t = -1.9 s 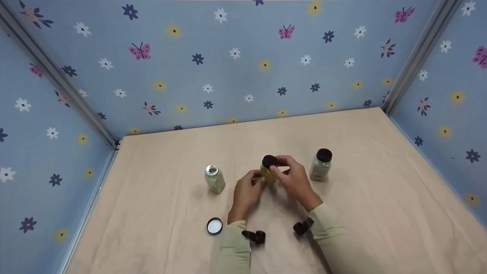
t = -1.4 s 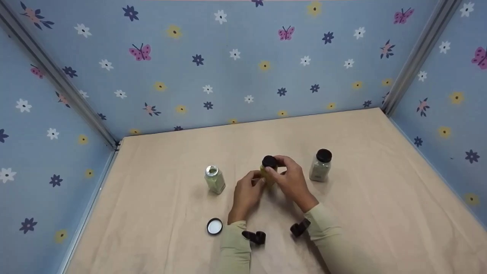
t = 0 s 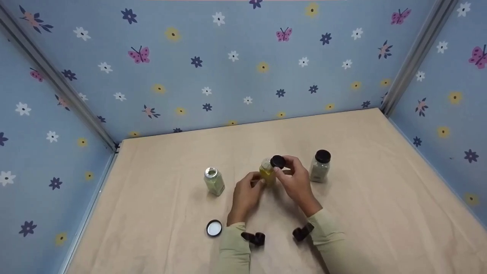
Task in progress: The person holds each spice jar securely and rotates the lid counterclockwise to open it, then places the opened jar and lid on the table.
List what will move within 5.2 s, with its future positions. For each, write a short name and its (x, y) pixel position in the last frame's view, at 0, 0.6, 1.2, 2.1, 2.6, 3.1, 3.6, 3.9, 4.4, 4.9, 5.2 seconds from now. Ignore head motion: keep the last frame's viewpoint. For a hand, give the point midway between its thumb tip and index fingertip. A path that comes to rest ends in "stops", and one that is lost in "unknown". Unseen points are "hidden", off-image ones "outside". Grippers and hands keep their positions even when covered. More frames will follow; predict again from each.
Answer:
black screw lid of the yellow spice jar: (278, 161) (284, 166) (286, 175) (284, 189) (281, 191) (277, 196) (271, 198) (270, 202) (271, 204) (271, 207) (269, 208)
right hand: (272, 160) (278, 164) (280, 172) (277, 186) (274, 188) (269, 191) (263, 194) (263, 197) (263, 199) (263, 202) (263, 204)

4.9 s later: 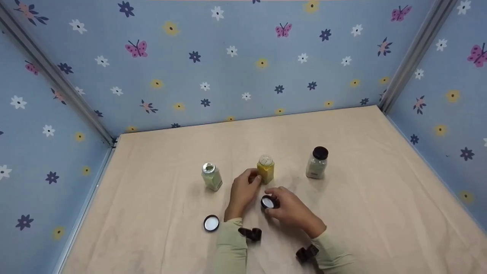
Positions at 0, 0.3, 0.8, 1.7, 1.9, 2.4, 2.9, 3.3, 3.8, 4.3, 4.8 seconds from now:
left hand: (254, 169) (254, 169) (254, 169) (254, 169) (253, 169) (254, 174) (261, 177) (266, 180) (270, 181) (275, 183) (281, 180)
right hand: (261, 197) (260, 200) (259, 202) (268, 189) (275, 186) (286, 180) (305, 177) (313, 176) (317, 170) (315, 165) (315, 165)

